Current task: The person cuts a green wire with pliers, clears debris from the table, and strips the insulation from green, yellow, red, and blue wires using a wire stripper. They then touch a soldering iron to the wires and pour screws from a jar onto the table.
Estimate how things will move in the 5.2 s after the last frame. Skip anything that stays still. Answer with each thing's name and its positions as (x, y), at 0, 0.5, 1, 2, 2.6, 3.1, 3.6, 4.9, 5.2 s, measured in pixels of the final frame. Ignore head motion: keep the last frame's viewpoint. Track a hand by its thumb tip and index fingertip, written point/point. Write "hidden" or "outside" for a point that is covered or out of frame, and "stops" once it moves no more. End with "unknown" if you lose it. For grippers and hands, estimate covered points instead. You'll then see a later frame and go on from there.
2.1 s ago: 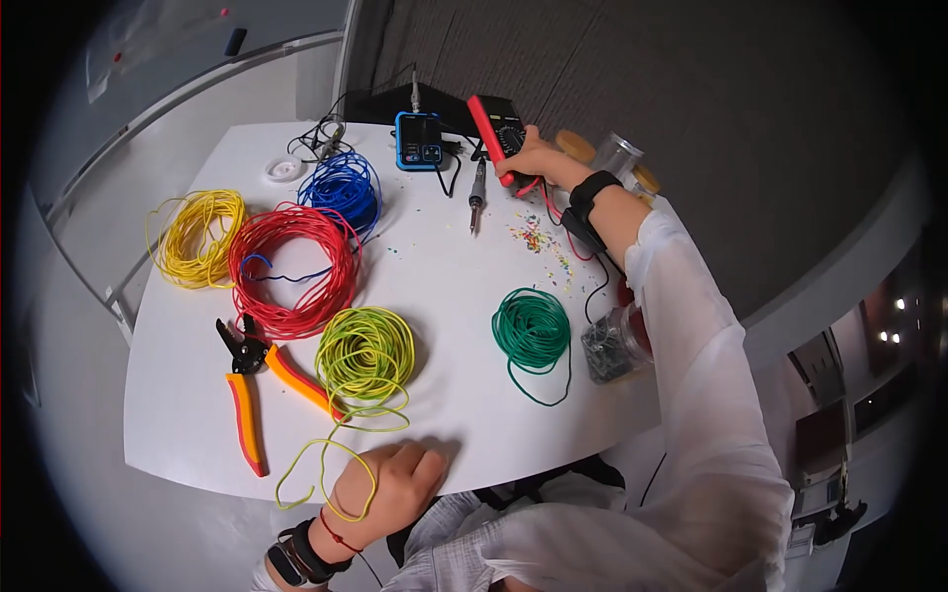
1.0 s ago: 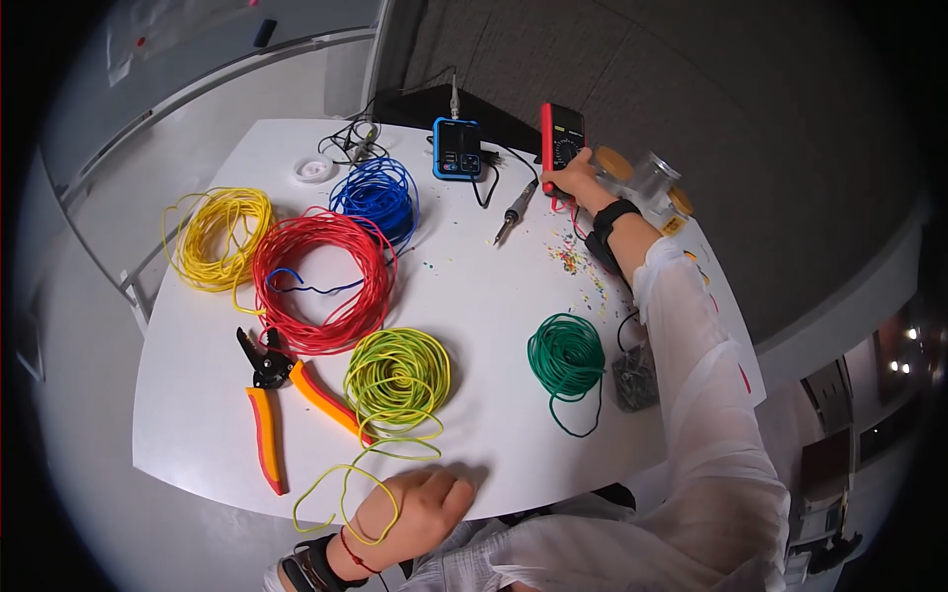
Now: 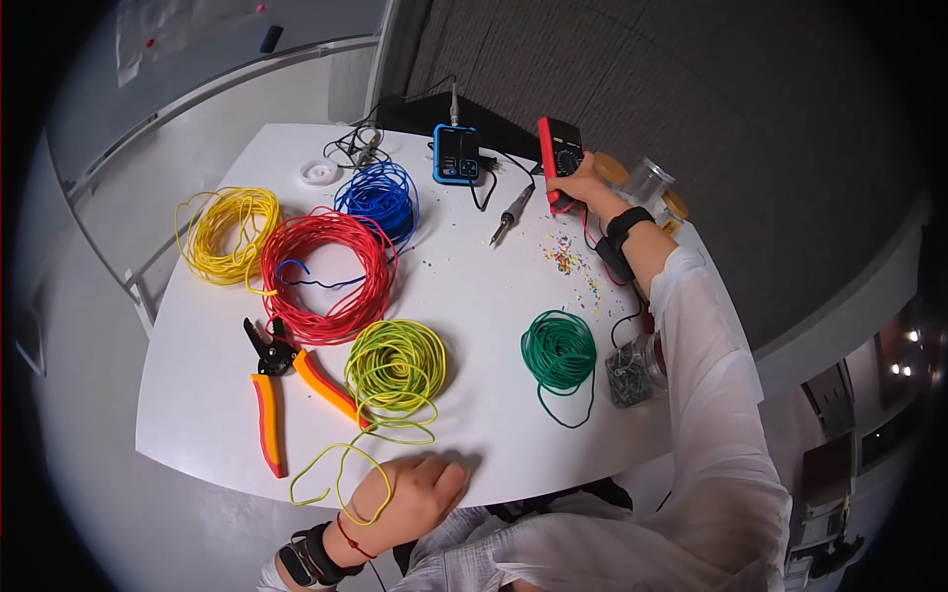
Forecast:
red digital multimeter: (563, 160) (582, 138) (596, 119) (565, 146) (561, 159) (560, 154) (561, 140) (563, 156) (562, 161)
red test probe: hidden (562, 198) (568, 206) (549, 256) (539, 256) (553, 222) (549, 213) (552, 224) (551, 231)
left hand: (462, 484)/(444, 485) (466, 497)/(454, 492) (562, 273)/(566, 263) (579, 253)/(576, 243) (567, 252)/(565, 250) (562, 240)/(562, 230) (553, 235)/(555, 222) (553, 248)/(554, 237) (554, 254)/(552, 244)
right hand: (549, 189)/(589, 157) (563, 165)/(597, 154) (585, 140)/(611, 133) (549, 181)/(589, 158) (543, 192)/(579, 168) (545, 188)/(578, 164) (541, 176)/(578, 154) (547, 187)/(580, 167) (547, 195)/(580, 168)

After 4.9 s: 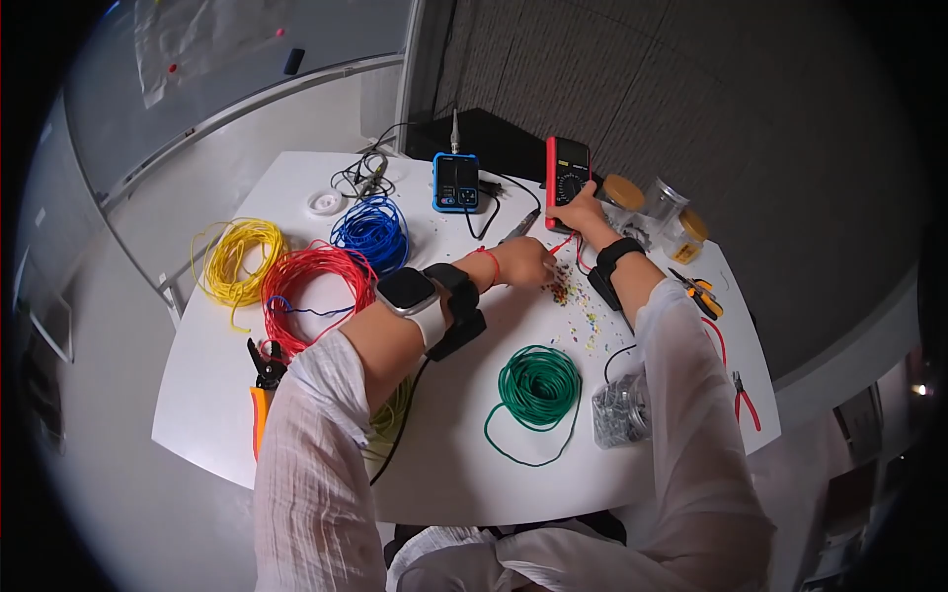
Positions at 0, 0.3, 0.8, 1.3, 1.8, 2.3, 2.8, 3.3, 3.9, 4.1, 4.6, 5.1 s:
red test probe: (551, 252) (549, 259) (542, 262) (533, 269) stops
thick red cable coil: (715, 340) (715, 340) (715, 340) (715, 340) (693, 365) (708, 364) (718, 372) (705, 365) stops
left hand: (543, 279)/(549, 266) (543, 286)/(546, 273) (536, 291)/(539, 281) (529, 278)/(538, 267) (545, 270)/(558, 254) (513, 529)/(561, 502) (280, 491)/(319, 476) (283, 513)/(311, 500) (297, 464)/(308, 437) (222, 386)/(232, 347) unknown
right hand: (550, 212)/(586, 189) (549, 220)/(587, 191) (579, 199)/(595, 188) (801, 297)/(790, 276) (679, 411)/(691, 376) (702, 411)/(707, 378) (710, 373)/(712, 363) (679, 358)/(682, 348) (692, 352)/(694, 335) (706, 362)/(710, 342) (657, 449)/(682, 418) (343, 533)/(310, 502)

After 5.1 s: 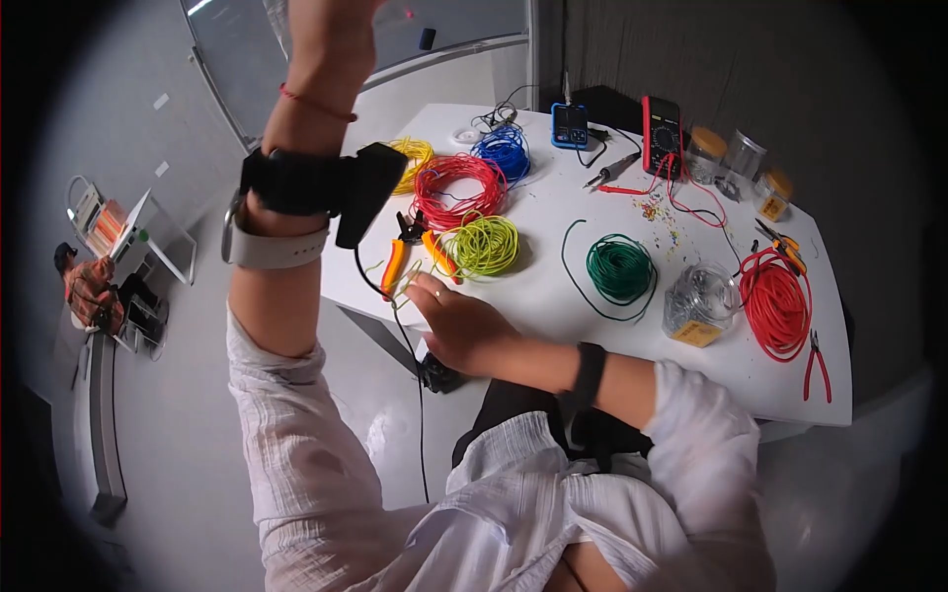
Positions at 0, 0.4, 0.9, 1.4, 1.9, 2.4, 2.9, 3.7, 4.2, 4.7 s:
clear jar of screws with yellow label: (699, 306) (699, 306) (699, 306) (699, 306) (699, 306) (699, 306) (703, 305) (808, 191) (758, 187) (758, 209)
left hand: outside (372, 25)/(377, 19) (323, 117)/(328, 107) (412, 379)/(422, 373) (452, 367)/(465, 356) (437, 319)/(435, 291) (471, 338)/(477, 328) (490, 338)/(494, 329) (492, 334)/(496, 323) (490, 335)/(495, 321)
right hand: (432, 332)/(418, 293) (418, 342)/(429, 329) (455, 309)/(463, 307) (491, 326)/(484, 291) (635, 380)/(628, 363) (723, 363)/(733, 342) (705, 341)/(723, 311) (820, 204)/(832, 221) (767, 175)/(769, 186) (759, 194)/(762, 200)

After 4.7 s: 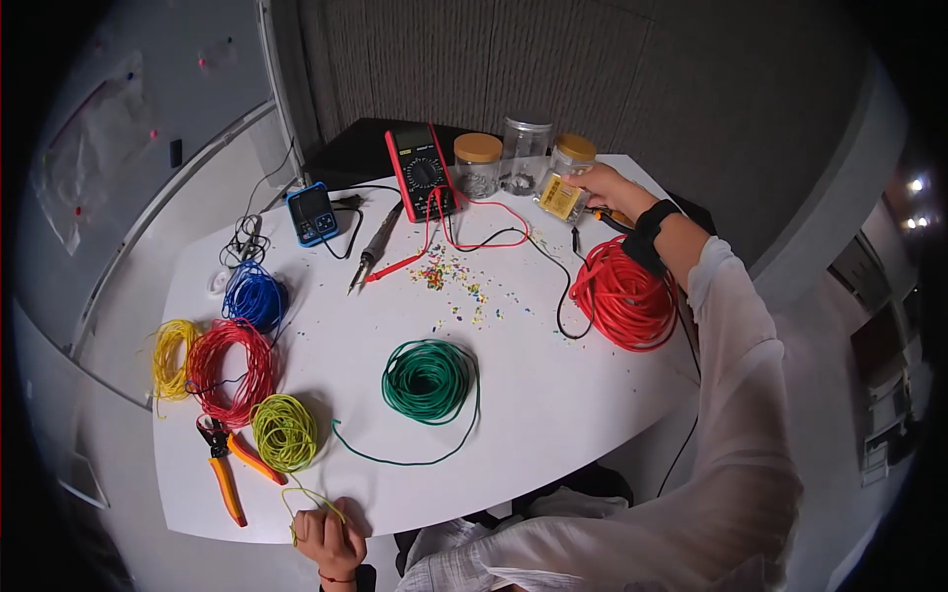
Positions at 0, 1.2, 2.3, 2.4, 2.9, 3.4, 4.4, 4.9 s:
orange-handled wire stripper: (219, 445) (219, 445) (219, 445) (219, 445) (219, 445) (219, 445) (161, 494) (397, 530)
left hand: (343, 521)/(337, 507) (342, 521)/(336, 510) (316, 573)/(308, 569) (297, 566)/(282, 559) (302, 546)/(284, 535) (229, 523)/(223, 508) (194, 539)/(199, 534) (403, 582)/(379, 578)
right hand: (559, 177)/(566, 178) (610, 173)/(617, 166) (589, 425)/(583, 418) (567, 447)/(562, 441) (551, 477)/(545, 475) (550, 474)/(548, 474) (545, 481)/(543, 481) outside/(414, 547)

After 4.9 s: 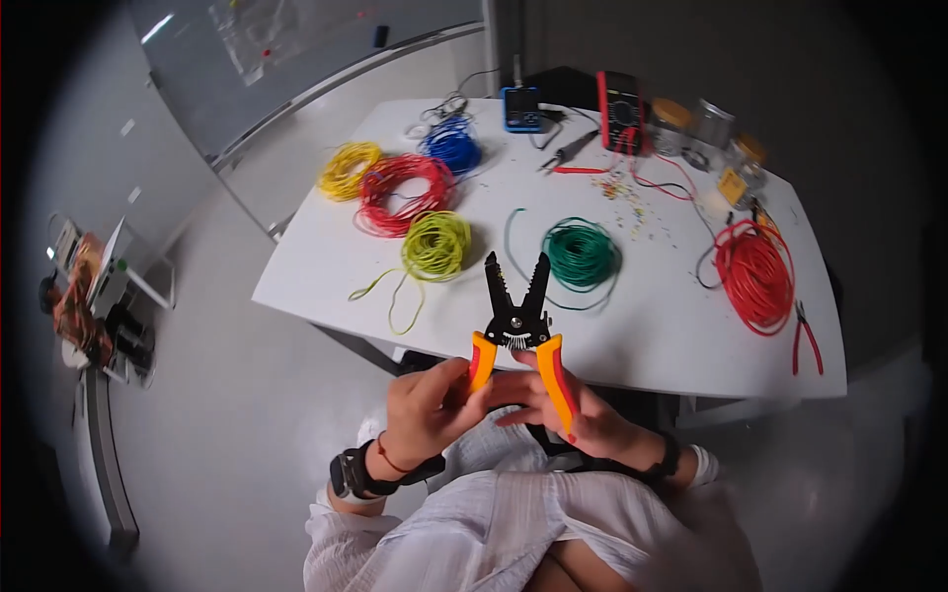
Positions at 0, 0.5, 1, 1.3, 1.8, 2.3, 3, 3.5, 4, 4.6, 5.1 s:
orange-handled wire stripper: (517, 327) (597, 343) (589, 376) (588, 386) (680, 350) (724, 379) (668, 369) (621, 337) (702, 331) (640, 355) (612, 381)
left hand: (483, 389)/(466, 371) (538, 378)/(532, 375) (566, 368)/(563, 340) (565, 346)/(562, 339) (417, 414)/(419, 410) (393, 376)/(389, 376) (508, 428)/(516, 416) (613, 394)/(598, 397) (505, 257)/(502, 238) (564, 317)/(572, 298) (545, 342)/(550, 338)
right hand: (586, 420)/(518, 356) (622, 390)/(597, 380) (620, 404)/(618, 389) (624, 409)/(633, 403) (695, 381)/(668, 384) (725, 397)/(699, 396) (682, 388)/(651, 398) (635, 424)/(628, 336) (660, 399)/(665, 324) (646, 390)/(668, 339) (635, 405)/(651, 356)

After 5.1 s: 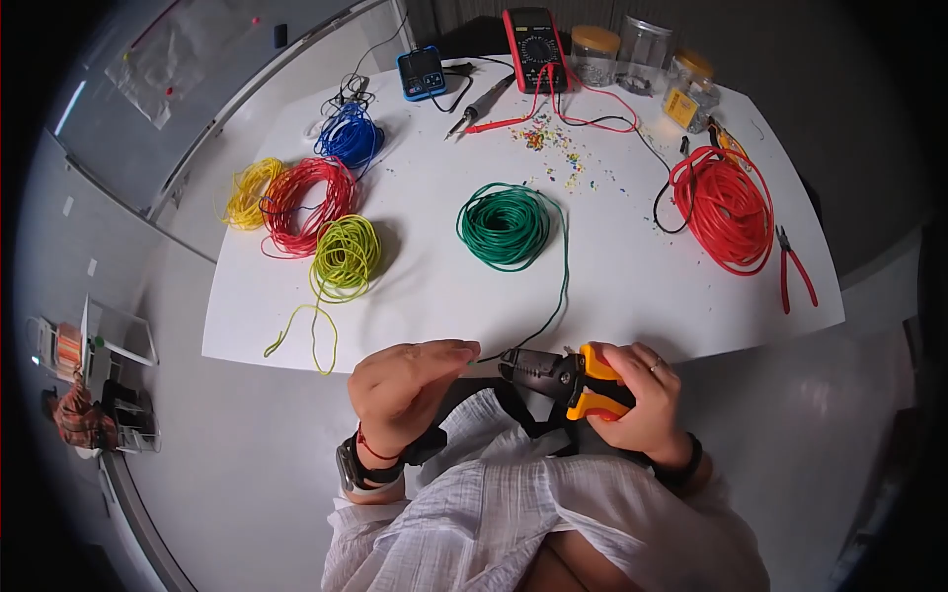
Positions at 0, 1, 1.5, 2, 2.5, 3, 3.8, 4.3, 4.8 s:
orange-handled wire stripper: (561, 379) (535, 398) (556, 390) (608, 348) (581, 351) (569, 361) stops
left hand: (461, 362)/(462, 359) (463, 384)/(456, 378) (468, 364)/(464, 356) (493, 338)/(494, 332) (531, 342)/(532, 330) (530, 348)/(525, 340) stops
right hand: (595, 399)/(601, 346) (573, 406)/(576, 360) (578, 414)/(583, 359) (592, 403)/(597, 346) (578, 398)/(597, 336) (573, 406)/(594, 342) stops

